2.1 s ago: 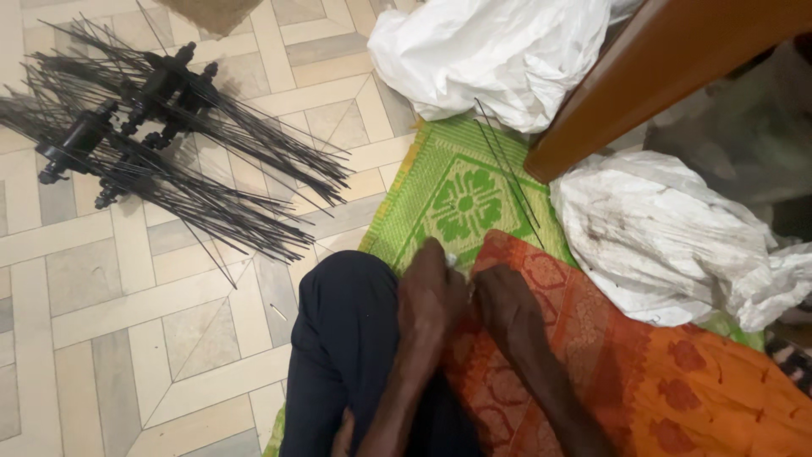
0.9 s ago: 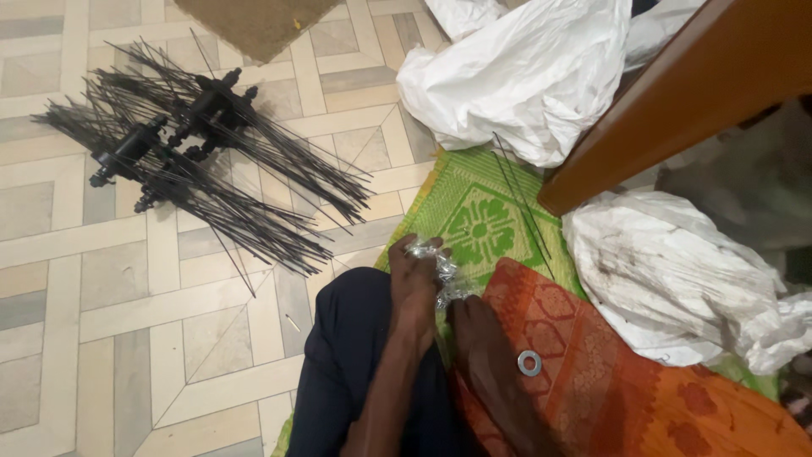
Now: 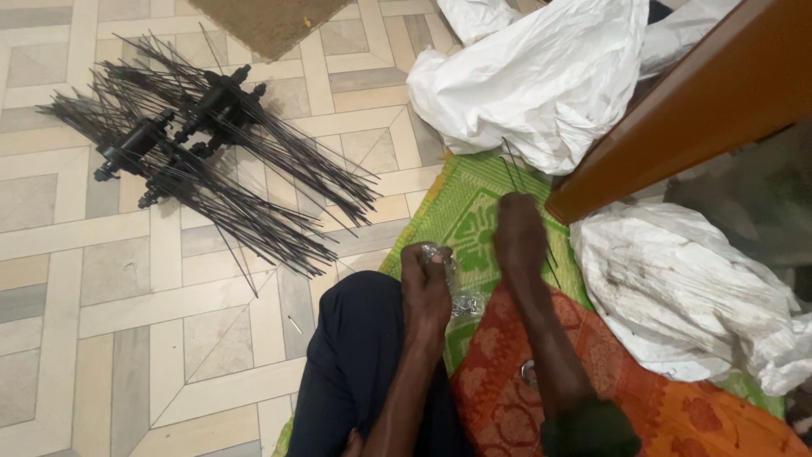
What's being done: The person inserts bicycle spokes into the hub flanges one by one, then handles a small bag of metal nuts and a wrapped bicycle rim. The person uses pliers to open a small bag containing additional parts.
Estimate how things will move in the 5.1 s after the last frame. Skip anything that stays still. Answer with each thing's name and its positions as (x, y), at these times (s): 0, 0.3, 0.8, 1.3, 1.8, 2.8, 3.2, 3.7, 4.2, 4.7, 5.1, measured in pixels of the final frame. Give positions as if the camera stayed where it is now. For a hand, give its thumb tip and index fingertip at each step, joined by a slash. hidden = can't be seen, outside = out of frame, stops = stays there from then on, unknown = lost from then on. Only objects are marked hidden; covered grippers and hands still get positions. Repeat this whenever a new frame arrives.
small clear bag of spoke nipples: (435, 255) (447, 261) (470, 260) (462, 261) (472, 263) (465, 257) (466, 261) (499, 275) (481, 273) (478, 269) (475, 267)
left hand: (435, 256)/(436, 251) (437, 251)/(439, 249) (459, 258)/(452, 259) (458, 252)/(462, 252) (473, 257)/(468, 259) (463, 250)/(464, 251) (464, 253)/(463, 256) (483, 254)/(484, 260) (466, 248)/(467, 254) stops
right hand: (498, 222)/(498, 209) (462, 254)/(454, 249) (477, 254)/(477, 244) (474, 258)/(472, 247) (475, 259)/(476, 254) (473, 254)/(467, 252) (473, 251)/(471, 255) (499, 249)/(498, 248) (490, 269)/(487, 264) (496, 264)/(492, 258) (490, 259)/(497, 251)

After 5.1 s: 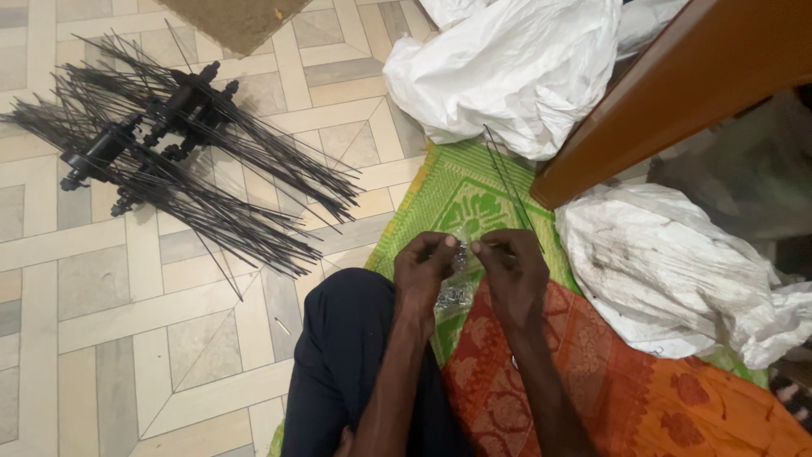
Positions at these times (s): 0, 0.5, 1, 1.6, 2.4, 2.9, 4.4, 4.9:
small clear bag of spoke nipples: (461, 258) (460, 261) (456, 267) (450, 268) (450, 267) (452, 248) (444, 249) (497, 178)
left hand: (453, 240)/(456, 243) (460, 246)/(455, 250) (455, 251)/(455, 258) (446, 245)/(453, 255) (444, 244)/(450, 250) (431, 244)/(428, 241) (410, 241)/(417, 235) (383, 237)/(405, 232)
right hand: (475, 249)/(482, 240) (462, 251)/(460, 253) (457, 249)/(457, 255) (459, 257)/(456, 252) (461, 243)/(454, 244) (464, 248)/(462, 239) (462, 248)/(464, 241) (497, 201)/(492, 203)

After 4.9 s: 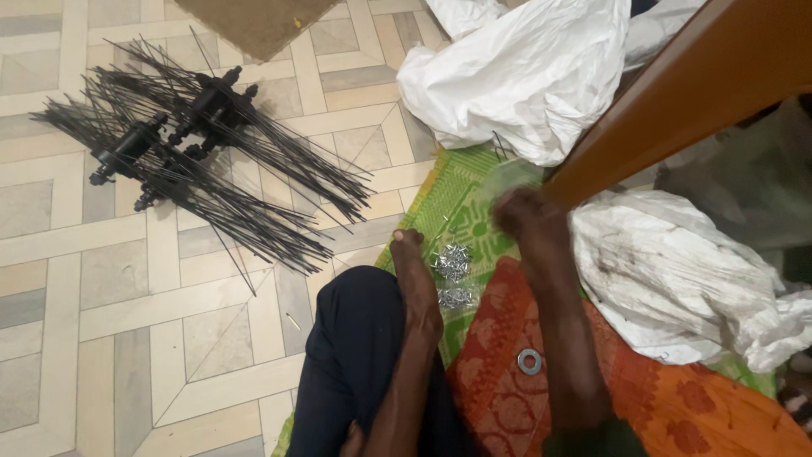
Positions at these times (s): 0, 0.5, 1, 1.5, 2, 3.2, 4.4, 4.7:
small clear bag of spoke nipples: (457, 297) (453, 298) (473, 259) (457, 252) (455, 256) stops
left hand: (395, 237)/(415, 234) (389, 238)/(416, 230) (433, 234)/(455, 243) (429, 229)/(461, 238) (418, 229)/(453, 232) (421, 231)/(452, 240) (436, 240)/(444, 234) (435, 237)/(443, 236)
right hand: (507, 203)/(502, 205) (450, 311)/(444, 283) (487, 252)/(478, 249) (466, 251)/(466, 234) (469, 247)/(467, 235) (472, 242)/(474, 227) (483, 261)/(495, 225) (474, 270)/(486, 235)

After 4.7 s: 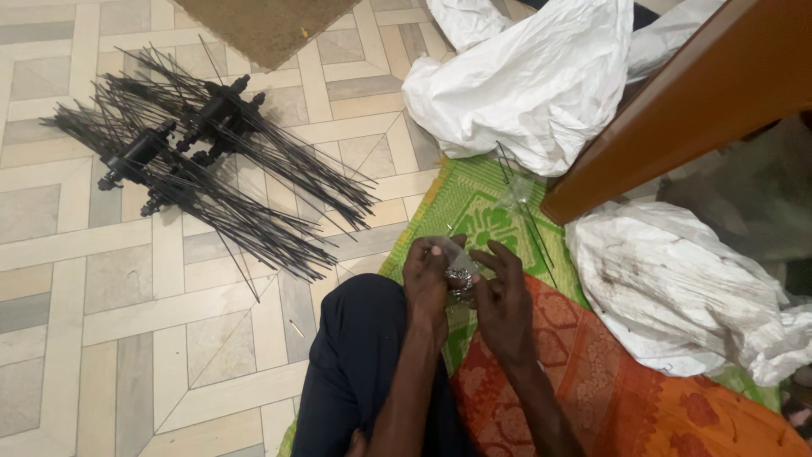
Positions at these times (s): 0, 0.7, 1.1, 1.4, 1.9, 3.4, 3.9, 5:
small clear bag of spoke nipples: (457, 267) (459, 261) (461, 261) (462, 266) (461, 264) (513, 175) hidden (506, 189)
crumpled white sack: (524, 89) (524, 89) (524, 89) (524, 89) (524, 89) (524, 89) (533, 86) (527, 143)
left hand: (440, 245)/(447, 244) (445, 245)/(452, 241) (448, 246)/(455, 242) (451, 247)/(459, 247) (451, 251)/(460, 249) (423, 247)/(414, 248) (420, 249)/(413, 251) (417, 264)/(413, 263)
right hand: (479, 278)/(491, 244) (485, 274)/(497, 241) (485, 263)/(478, 249) (476, 265)/(471, 250) (475, 272)/(474, 262) (511, 166)/(512, 157) (422, 88)/(446, 42) (469, 44)/(522, 6)

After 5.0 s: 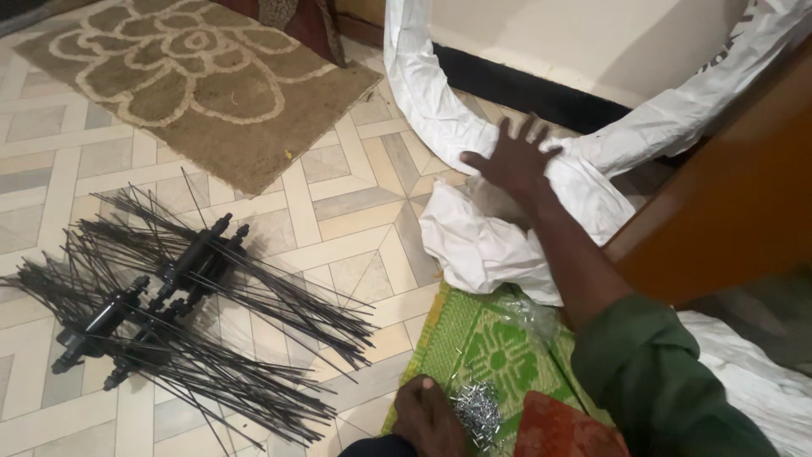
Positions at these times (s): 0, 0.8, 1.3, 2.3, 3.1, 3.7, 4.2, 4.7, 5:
bicycle rims wrapped in white sacking: (577, 155) (577, 155) (523, 127) (452, 100) (56, 43) (36, 115) (35, 163) outside outside
crumpled white sack: (527, 241) (488, 261) stops
left hand: (428, 384)/(422, 380) (427, 384)/(418, 386) (427, 380)/(415, 383) (439, 382)/(426, 383) (426, 375)/(417, 378) outside unknown
right hand: (456, 156)/(500, 116) (593, 89)/(643, 111) (658, 103)/(694, 140) outside outside outside outside outside (64, 430)/(24, 398)

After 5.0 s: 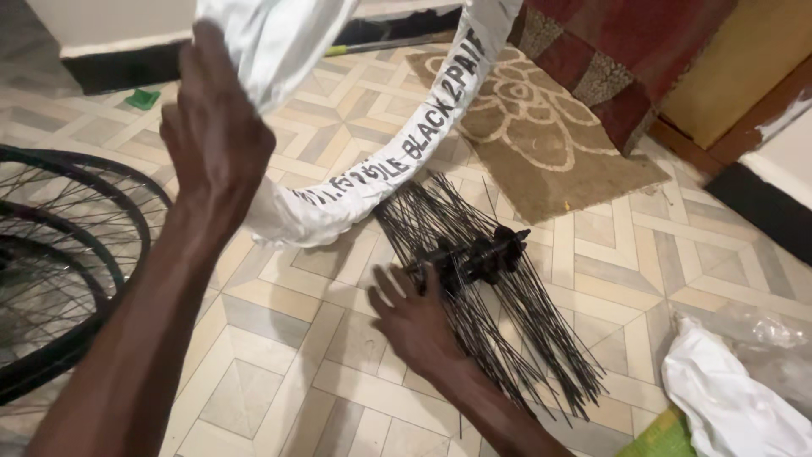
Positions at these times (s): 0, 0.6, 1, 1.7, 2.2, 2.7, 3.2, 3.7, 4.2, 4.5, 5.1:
bicycle rims wrapped in white sacking: (374, 178) (289, 259) (298, 315) (206, 277) (233, 298) (300, 323) (378, 326) (384, 322) (361, 323) (345, 324) (326, 340)
black hub with spokes: (441, 264) (460, 263) (501, 239) (522, 219) (533, 230) stops
black hub with spokes: (496, 254) (508, 247) (541, 226) (561, 207) (578, 213) stops
left hand: (231, 95)/(213, 31) (117, 175)/(125, 152) outside (62, 377)/(13, 357) (145, 419)/(84, 425) (320, 445)/outside outside outside outside outside outside
right hand: (375, 320)/(369, 285) (454, 310)/(433, 292) (489, 282)/(473, 267) (497, 267)/(488, 245) (428, 291)/(411, 289) (494, 270)/(479, 270) (528, 265)/(513, 265) (511, 323)/(522, 312) (503, 354)/(511, 326) (519, 333)/(497, 329) (546, 356)/(546, 371)

